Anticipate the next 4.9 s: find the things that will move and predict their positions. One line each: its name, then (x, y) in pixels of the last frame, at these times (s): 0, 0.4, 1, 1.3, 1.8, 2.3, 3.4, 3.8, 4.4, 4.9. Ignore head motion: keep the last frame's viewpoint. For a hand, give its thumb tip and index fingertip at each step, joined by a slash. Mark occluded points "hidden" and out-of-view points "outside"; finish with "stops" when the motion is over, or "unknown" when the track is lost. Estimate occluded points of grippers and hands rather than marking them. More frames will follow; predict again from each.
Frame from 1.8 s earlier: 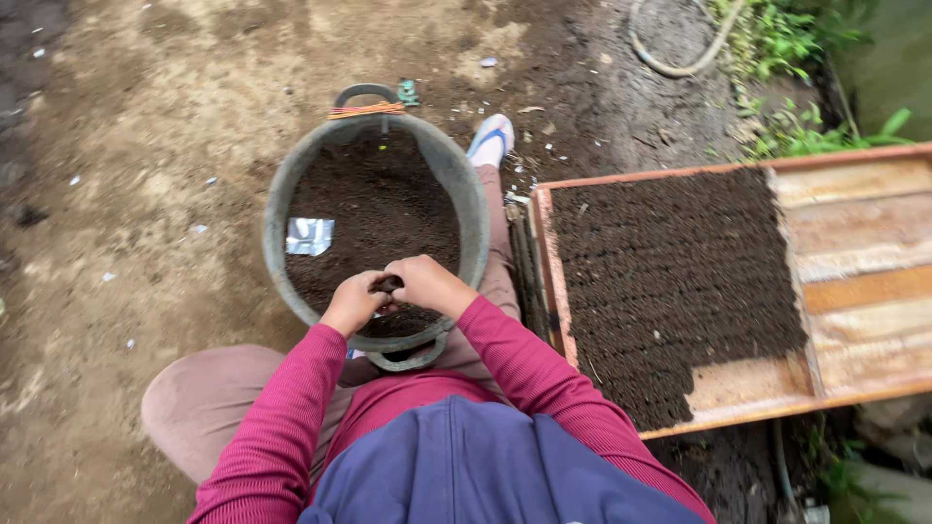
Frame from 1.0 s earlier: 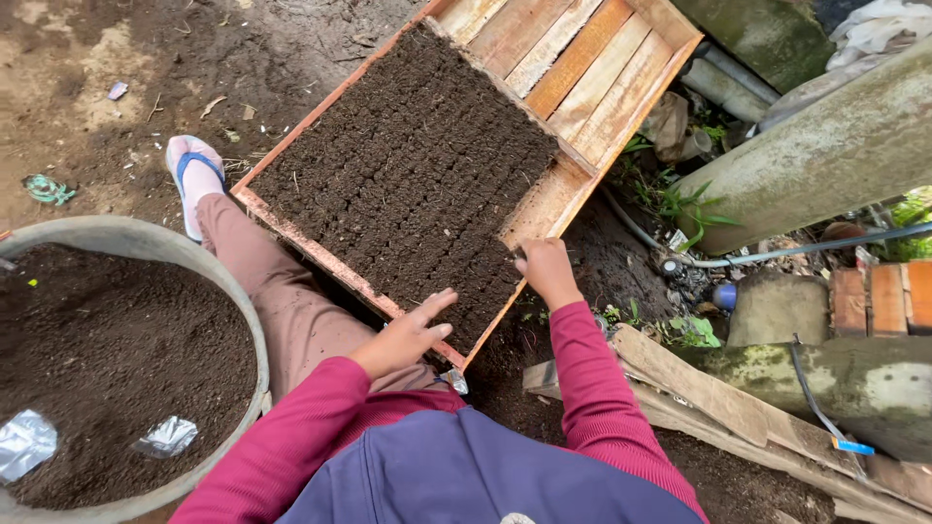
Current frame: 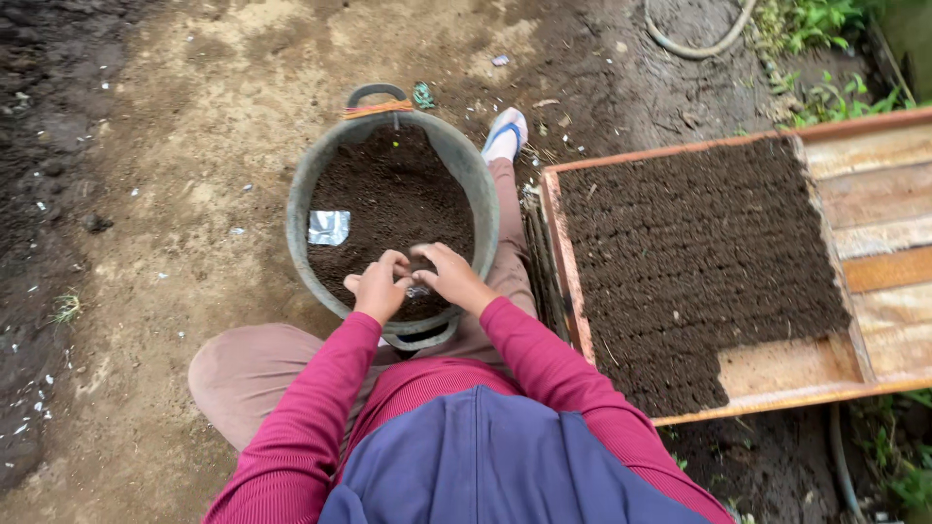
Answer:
small clear plastic seedling bag: (417, 288) (405, 283) (367, 273) (366, 255) (393, 263) (366, 249) (772, 373) hidden hidden hidden
left hand: (409, 282)/(407, 267) (409, 280)/(408, 276) (368, 277)/(376, 280) (373, 264)/(379, 260) (403, 278)/(399, 274) (388, 269)/(387, 257) (637, 377)/(663, 362) (556, 328)/(572, 322) (297, 227)/(295, 230) (288, 232)/(288, 238)
right hand: (413, 271)/(409, 249) (415, 272)/(412, 272) (405, 274)/(377, 279) (397, 296)/(398, 277) (396, 208)/(394, 220) (390, 251)/(372, 239) (749, 382)/(758, 369) (732, 360)/(733, 357) (441, 262)/(438, 231) (386, 255)/(378, 236)

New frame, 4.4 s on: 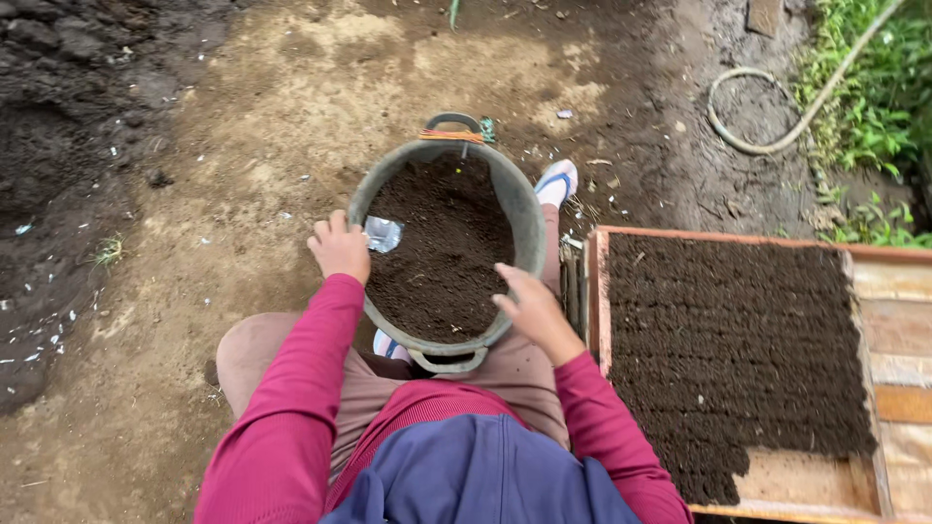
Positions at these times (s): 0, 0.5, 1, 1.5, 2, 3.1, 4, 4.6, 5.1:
small clear plastic seedling bag: (382, 233) (376, 233) (426, 290) (428, 303) (424, 290) (448, 284) (435, 285) (445, 274) (567, 303)
left hand: (357, 232)/(355, 234) (349, 236)/(348, 242) (416, 266)/(419, 262) (434, 296)/(425, 294) (416, 285)/(423, 288) (448, 298)/(442, 297) (436, 300)/(441, 281) (459, 292)/(457, 268) (552, 314)/(564, 295)
right hand: (492, 296)/(494, 265) (439, 277)/(434, 258) (426, 272)/(424, 273) (441, 303)/(439, 295) (457, 280)/(436, 265) (455, 234)/(443, 257) (451, 290)/(452, 282) (453, 260)/(440, 241) (572, 314)/(582, 300)

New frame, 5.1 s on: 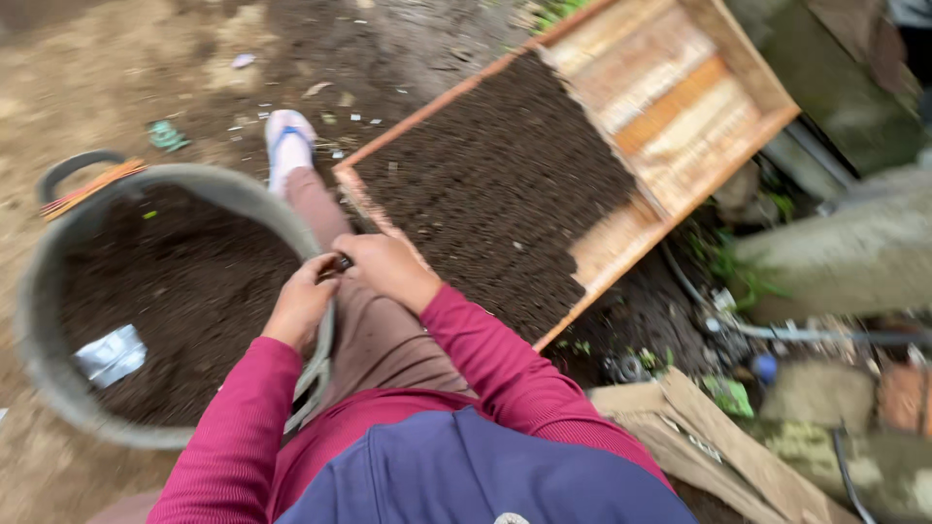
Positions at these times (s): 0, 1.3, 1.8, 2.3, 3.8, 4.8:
small clear plastic seedling bag: hidden (228, 374) (240, 356) (219, 364) (229, 340) (207, 352)
left hand: (339, 281)/(338, 255) (216, 381)/(200, 384) (217, 357)/(198, 348) (209, 359)/(209, 362) (235, 356)/(222, 359) (224, 364)/(216, 345)
right hand: (346, 274)/(343, 254) (443, 253)/(438, 258) (227, 347)/(227, 346) (237, 354)/(216, 356) (153, 296)/(162, 324) (197, 324)/(209, 320)

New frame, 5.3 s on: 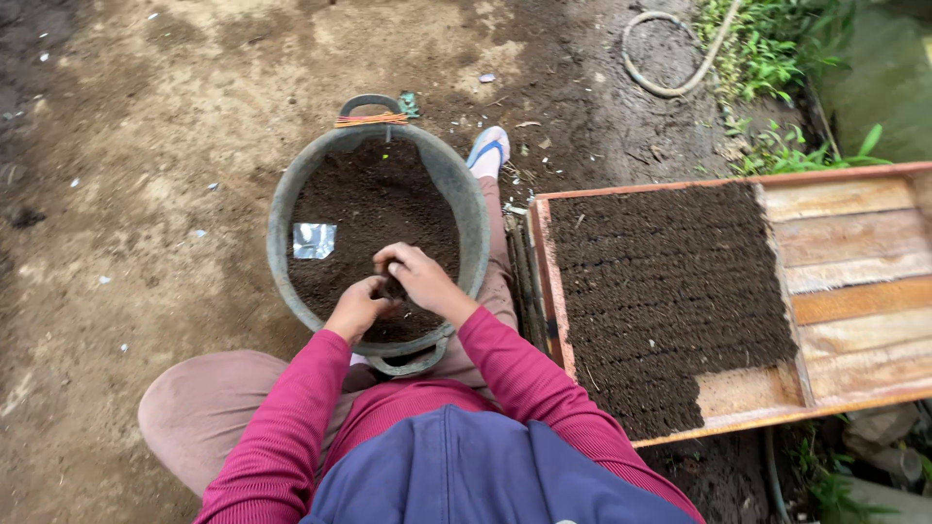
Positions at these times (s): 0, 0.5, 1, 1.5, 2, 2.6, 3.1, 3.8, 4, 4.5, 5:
small clear plastic seedling bag: (390, 285) (490, 290) (725, 396) hidden hidden hidden hidden hidden hidden hidden hidden
small clear plastic seedling bag: hidden hidden hidden hidden (308, 243) (358, 268) (394, 298) (363, 285) (368, 273) (390, 272) (387, 270)
left hand: (404, 305)/(400, 287) (489, 307)/(490, 280) (643, 422)/(670, 400) (527, 331)/(535, 315) (309, 249)/(282, 245) (343, 277)/(352, 268) (386, 289)/(379, 284) (351, 283)/(360, 284) (363, 273)/(370, 270) (386, 280)/(388, 275) (391, 286)/(387, 277)
right hand: (391, 267)/(376, 259) (489, 302)/(495, 282) (718, 401)/(725, 392) (710, 377)/(713, 387) (617, 310)/(645, 280) (456, 280)/(450, 261) (396, 289)/(393, 283) (396, 265)/(369, 267) (370, 251)/(375, 248) (393, 215)/(390, 225) (376, 239)/(369, 245)

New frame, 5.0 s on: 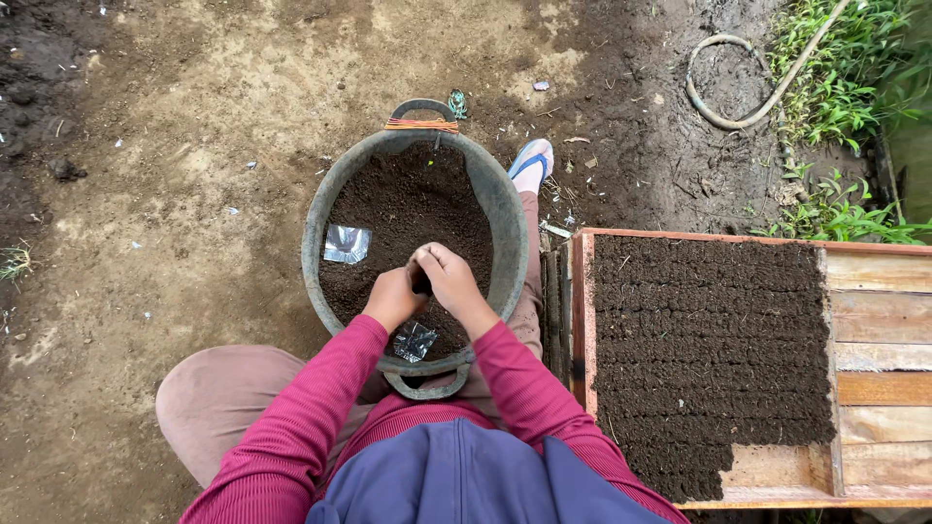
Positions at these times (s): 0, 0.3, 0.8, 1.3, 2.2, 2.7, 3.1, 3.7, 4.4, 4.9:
small clear plastic seedling bag: (419, 281) (424, 288) (517, 316) (756, 482) hidden hidden hidden hidden hidden hidden
small clear plastic seedling bag: (414, 341) (414, 341) (414, 341) (414, 341) (426, 318) (426, 315) (418, 307) (406, 289) (407, 296) (413, 295)
left hand: (421, 299)/(418, 287) (418, 294)/(425, 276) (507, 329)/(512, 315) (634, 473)/(660, 457) (431, 313)/(428, 296) (420, 316)/(417, 309) (410, 310)/(412, 300) (395, 295)/(395, 297) (401, 303)/(408, 297) (413, 315)/(407, 309)
right hand: (415, 253)/(407, 258) (416, 312)/(417, 262) (522, 326)/(519, 308) (749, 492)/(759, 481) (440, 329)/(448, 289) (431, 314)/(426, 306) (423, 305)/(421, 301) (404, 315)/(407, 311) (421, 293)/(422, 291) (422, 251)/(407, 275)

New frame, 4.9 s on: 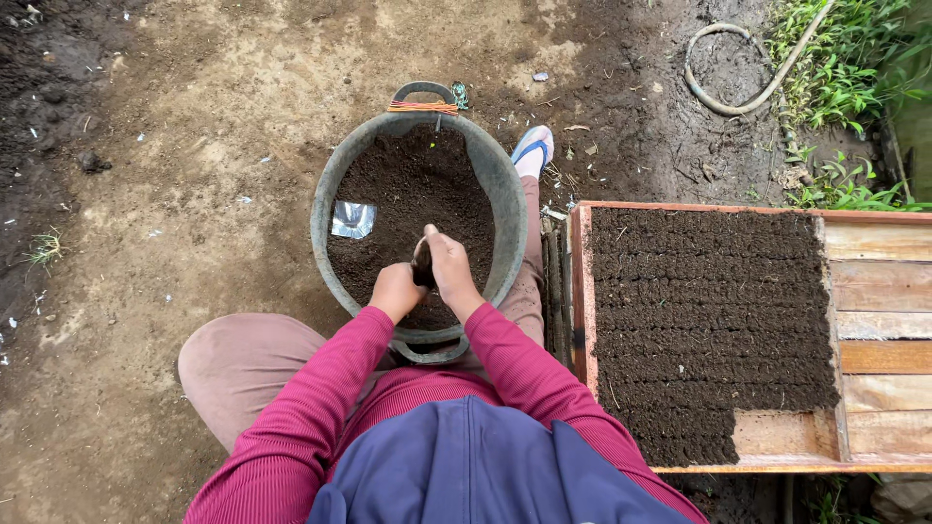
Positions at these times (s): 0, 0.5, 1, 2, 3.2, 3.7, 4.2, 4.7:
small clear plastic seedling bag: (422, 277) (418, 276) (592, 319) (774, 443) hidden hidden hidden hidden
small clear plastic seedling bag: hidden hidden hidden hidden (350, 220) (424, 284) (420, 294) (386, 282)
left hand: (423, 291)/(417, 286) (411, 281)/(417, 266) (548, 334)/(552, 314) (565, 364)/(579, 349) (317, 220)/(317, 227) (416, 270)/(413, 259) (429, 289)/(421, 290) (379, 276)/(387, 275)
right hand: (430, 226)/(416, 249) (406, 296)/(409, 262) (577, 325)/(572, 305) (767, 450)/(762, 432) (648, 298)/(664, 278) (426, 272)/(427, 269) (435, 292)/(429, 288) (414, 275)/(391, 273)

